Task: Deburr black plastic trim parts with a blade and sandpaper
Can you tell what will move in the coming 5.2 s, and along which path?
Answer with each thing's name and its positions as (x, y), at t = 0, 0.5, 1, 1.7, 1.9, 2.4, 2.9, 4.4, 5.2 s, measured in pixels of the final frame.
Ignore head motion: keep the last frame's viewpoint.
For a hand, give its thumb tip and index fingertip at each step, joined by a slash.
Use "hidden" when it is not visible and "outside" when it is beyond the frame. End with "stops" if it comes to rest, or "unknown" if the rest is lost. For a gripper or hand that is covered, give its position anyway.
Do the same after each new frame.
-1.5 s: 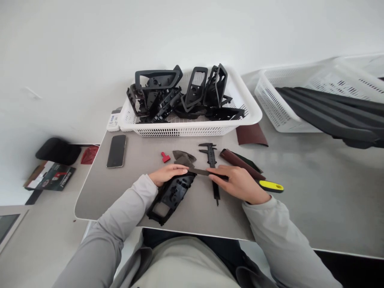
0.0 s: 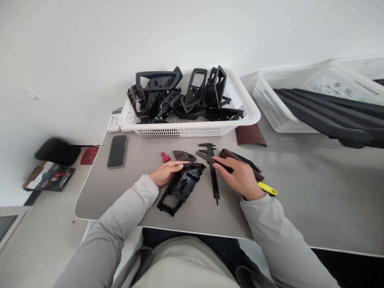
black plastic trim part: (181, 188) (177, 188) (179, 189) (178, 196) (178, 197) (178, 196) (177, 193) (179, 193) (182, 187)
flat file with yellow and black handle: (236, 173) (234, 173) (234, 174) (226, 178) (228, 178) (229, 179) (235, 175) (238, 179) (238, 174)
left hand: (186, 167)/(191, 163) (187, 169)/(188, 166) (185, 165)/(186, 169) (183, 160)/(194, 185) (186, 163)/(193, 188) (187, 163)/(190, 186) (189, 172)/(184, 179) (194, 185)/(196, 167) (187, 168)/(191, 159)
right hand: (215, 163)/(211, 157) (213, 165)/(208, 159) (213, 166)/(208, 160) (208, 178)/(201, 174) (209, 179)/(201, 175) (209, 178)/(203, 174) (214, 168)/(208, 163) (212, 176)/(206, 170) (217, 163)/(214, 156)

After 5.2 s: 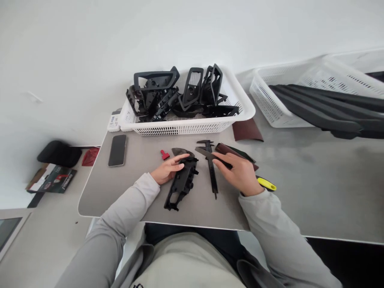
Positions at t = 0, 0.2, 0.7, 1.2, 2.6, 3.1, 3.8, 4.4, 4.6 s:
black plastic trim part: (182, 182) (184, 181) (191, 176) (187, 187) (177, 186) (179, 179) (176, 177) (177, 178) (174, 178)
flat file with yellow and black handle: (235, 169) (235, 167) (255, 180) (225, 233) (208, 229) (211, 229) (223, 236) (227, 228) (226, 225)
left hand: (185, 164)/(189, 156) (186, 165)/(189, 159) (176, 170)/(178, 171) (176, 187)/(180, 185) (180, 187)/(181, 186) (181, 183)/(179, 181) (181, 179)/(184, 180) (193, 189)/(189, 183) (192, 192)/(190, 183)
right hand: (214, 159)/(212, 153) (215, 157)/(212, 152) (232, 168)/(227, 157) (206, 218)/(197, 200) (198, 217)/(188, 203) (202, 214)/(191, 205) (214, 212)/(202, 202) (212, 211)/(202, 200) (213, 212)/(204, 198)

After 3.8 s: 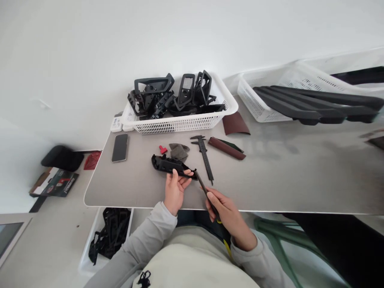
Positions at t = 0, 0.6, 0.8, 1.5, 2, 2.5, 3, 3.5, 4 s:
flat file with yellow and black handle: (215, 213) (219, 206) (218, 205) (218, 206) (221, 205) (224, 203) (229, 205) (233, 205) (229, 201)
left hand: (177, 167)/(180, 169) (188, 174)/(185, 171) (187, 176)/(186, 171) (184, 176)/(182, 171) (182, 174)/(180, 171) (186, 174)/(182, 171) (186, 178)/(183, 171) (185, 178)/(181, 172) (183, 174)/(180, 171)
right hand: (206, 192)/(197, 188) (205, 193)/(197, 186) (206, 194)/(199, 185) (206, 194)/(198, 185) (206, 193)/(199, 186) (208, 190)/(201, 182) (203, 191)/(197, 181) (206, 190)/(201, 181) (209, 190)/(202, 182)

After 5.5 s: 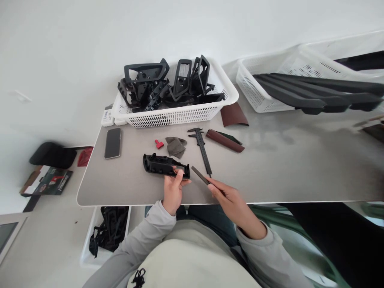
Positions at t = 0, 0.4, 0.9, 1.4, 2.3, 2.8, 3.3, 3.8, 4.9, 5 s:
black plastic trim part: (166, 166) (168, 164) (170, 160) (168, 159) (167, 158) (169, 158) (163, 156) (167, 158) stops
flat file with yellow and black handle: (224, 197) (225, 200) (225, 201) (218, 199) (201, 207) (202, 206) (211, 204) (208, 202) (206, 207) (205, 205)
left hand: (184, 171)/(175, 167) (183, 172)/(178, 168) (177, 169)/(174, 164) (169, 168)/(157, 160) (176, 178)/(165, 171) (171, 174)/(165, 170) (166, 171)/(164, 168) (173, 173)/(171, 170) (172, 173)/(165, 173) (175, 173)/(165, 175)
right hand: (208, 184)/(200, 178) (207, 189)/(198, 181) (207, 191)/(197, 182) (205, 187)/(196, 180) (189, 191)/(181, 185) (188, 192)/(180, 185) (199, 190)/(192, 180) (191, 190)/(183, 179) (192, 186)/(185, 177) (189, 186)/(183, 177)

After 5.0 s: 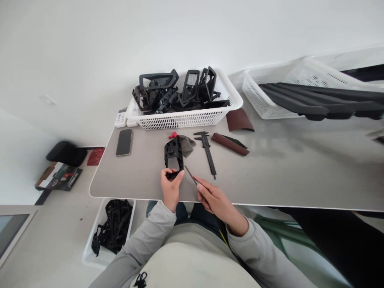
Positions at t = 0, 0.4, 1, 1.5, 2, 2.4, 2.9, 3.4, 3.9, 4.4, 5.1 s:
black plastic trim part: (174, 158) (174, 157) (174, 157) (192, 162) (190, 161) (185, 159) (179, 161) (180, 161) (185, 166) (184, 165) (175, 172)
flat file with yellow and black handle: (209, 203) (210, 204) (211, 205) (209, 188) (207, 185) (208, 192) (220, 196) (217, 196) (216, 189) (211, 191) (207, 193)
left hand: (181, 171)/(172, 173) (181, 175)/(171, 172) (179, 172)/(169, 172) (186, 187)/(174, 170) (182, 173)/(169, 165) (175, 173)/(164, 168) (177, 177)/(162, 170) (177, 175)/(163, 171) (173, 171)/(158, 162) (177, 169)/(173, 165) (177, 169)/(185, 170)
right hand: (194, 183)/(188, 176) (193, 184)/(185, 179) (195, 187)/(188, 182) (203, 162)/(203, 169) (198, 163)/(202, 173) (203, 167)/(196, 183) (197, 184)/(192, 179) (194, 185)/(188, 180) (210, 168)/(204, 159) (207, 168)/(198, 162) (194, 176)/(188, 168)

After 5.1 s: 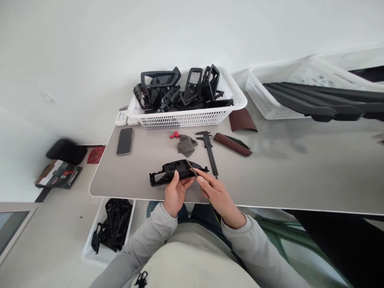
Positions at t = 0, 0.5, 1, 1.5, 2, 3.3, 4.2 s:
black plastic trim part: (177, 172) (172, 170) (174, 168) (177, 166) (169, 169) (172, 164) (168, 163)
flat file with yellow and black handle: (209, 194) (205, 208) (205, 205) (215, 192) hidden (214, 195) (213, 195)
left hand: (179, 169)/(187, 170) (174, 169)/(185, 169) (178, 166)/(181, 166) (186, 170)/(183, 170) (190, 171)/(189, 168) (186, 168)/(185, 170) (187, 170)/(184, 171)
right hand: (196, 176)/(190, 168) (191, 189)/(183, 177) (193, 190)/(184, 177) (210, 173)/(204, 164) unknown

